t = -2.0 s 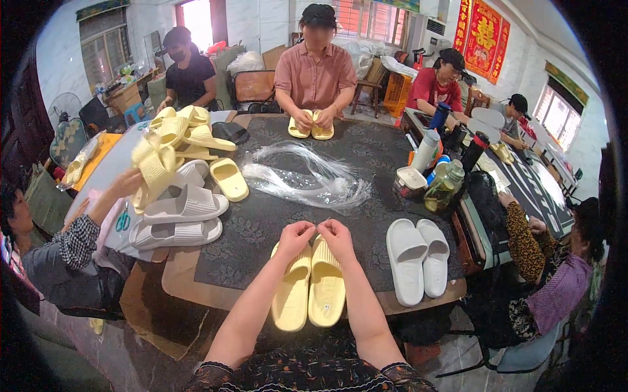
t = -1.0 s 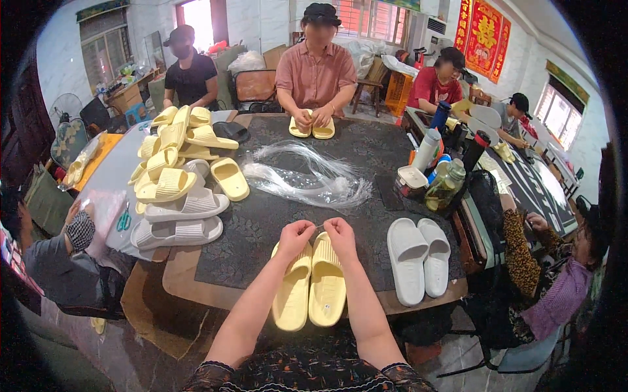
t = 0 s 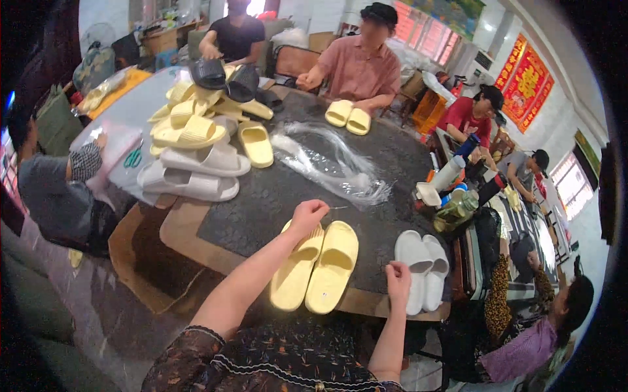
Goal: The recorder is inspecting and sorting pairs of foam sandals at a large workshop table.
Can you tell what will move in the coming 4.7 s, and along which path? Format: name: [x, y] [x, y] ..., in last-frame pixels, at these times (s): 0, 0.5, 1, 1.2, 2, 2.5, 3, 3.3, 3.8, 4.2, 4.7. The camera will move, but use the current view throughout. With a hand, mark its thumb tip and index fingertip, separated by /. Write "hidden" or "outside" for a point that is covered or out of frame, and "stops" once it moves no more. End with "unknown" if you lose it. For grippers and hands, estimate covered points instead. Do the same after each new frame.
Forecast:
yellow foam sandal: [294, 269] [294, 269] [292, 260] [291, 259] [355, 272] [398, 276] [407, 271] stops
yellow foam sandal: [332, 268] [332, 268] [334, 265] [334, 266] [387, 281] [425, 279] [432, 280] stops
yellow foam sandal: [190, 133] [190, 133] [190, 133] [199, 132] [311, 204] [325, 266] [318, 279] [327, 274] stops
yellow foam sandal: [182, 116] [182, 116] [182, 116] [182, 116] [305, 240] [297, 247] [290, 259] [293, 265] stops
thin clear plastic tie: [336, 208] [335, 210] hidden hidden hidden hidden hidden hidden hidden hidden [317, 229]
left hand: [326, 208]/[326, 209] [327, 209]/[327, 210] [248, 162]/[230, 140] [203, 146]/[183, 130] [284, 229]/[286, 209] [293, 260]/[298, 245] [281, 251]/[290, 239] [300, 253]/[291, 239] [321, 238]/[320, 235] [319, 232]/[318, 230] [315, 218]/[313, 215]
right hand: [388, 267]/[390, 264] [347, 260]/[350, 257] [306, 261]/[322, 270] [307, 254]/[321, 268] [373, 271]/[377, 281] [418, 272]/[420, 280] [327, 283]/[337, 256] [337, 268]/[331, 247] [335, 268]/[339, 250] [339, 253]/[341, 247] [320, 235]/[322, 235]

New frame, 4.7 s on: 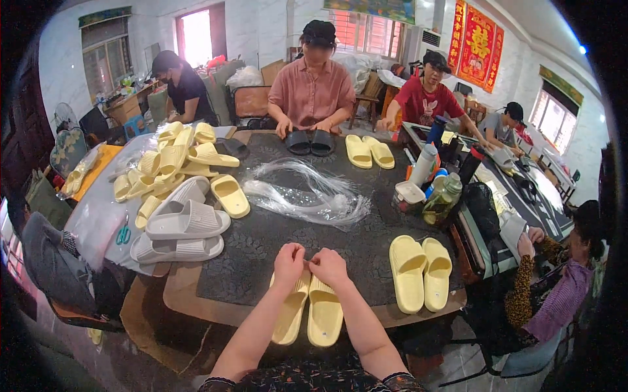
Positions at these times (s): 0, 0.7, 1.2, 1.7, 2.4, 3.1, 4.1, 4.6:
right hand: [311, 264]/[314, 264] [320, 249]/[321, 251] stops

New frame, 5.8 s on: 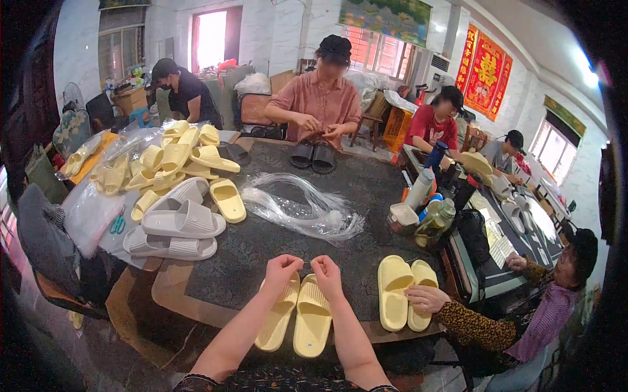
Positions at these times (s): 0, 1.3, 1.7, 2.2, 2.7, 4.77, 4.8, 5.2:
yellow foam sandal: [312, 316] [323, 293] [379, 292] [428, 277] stops
yellow foam sandal: [277, 314] [289, 307] [348, 308] [406, 278] stops
grey foam sandal: [184, 221] [184, 222] [187, 165] [298, 286] [302, 318] [310, 317] stops
grey foam sandal: [184, 196] [178, 201] [184, 174] [282, 254] [290, 264] [274, 313] stops
left hand: [299, 262]/[299, 262] [196, 232]/[185, 220] [184, 192]/[179, 185] [297, 306]/[296, 294] [279, 263]/[291, 243] [291, 268]/[288, 261] [291, 266]/[288, 260] [304, 267]/[303, 266]
right hand: [312, 263]/[312, 264] [308, 302]/[315, 294] [368, 301]/[373, 292] [408, 278]/[427, 269] [321, 332]/[342, 298] [309, 256]/[310, 257] [309, 256]/[310, 256] [315, 256]/[314, 258]

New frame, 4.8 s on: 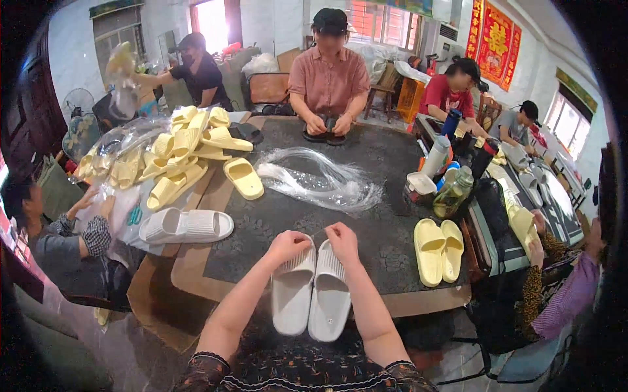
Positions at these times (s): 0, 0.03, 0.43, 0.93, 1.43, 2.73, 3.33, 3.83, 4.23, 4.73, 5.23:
left hand: [309, 242]/[305, 236] [308, 240]/[305, 235] [321, 241]/[320, 240] [319, 234]/[318, 230] [318, 233]/[320, 229] [319, 236]/[318, 234] stops

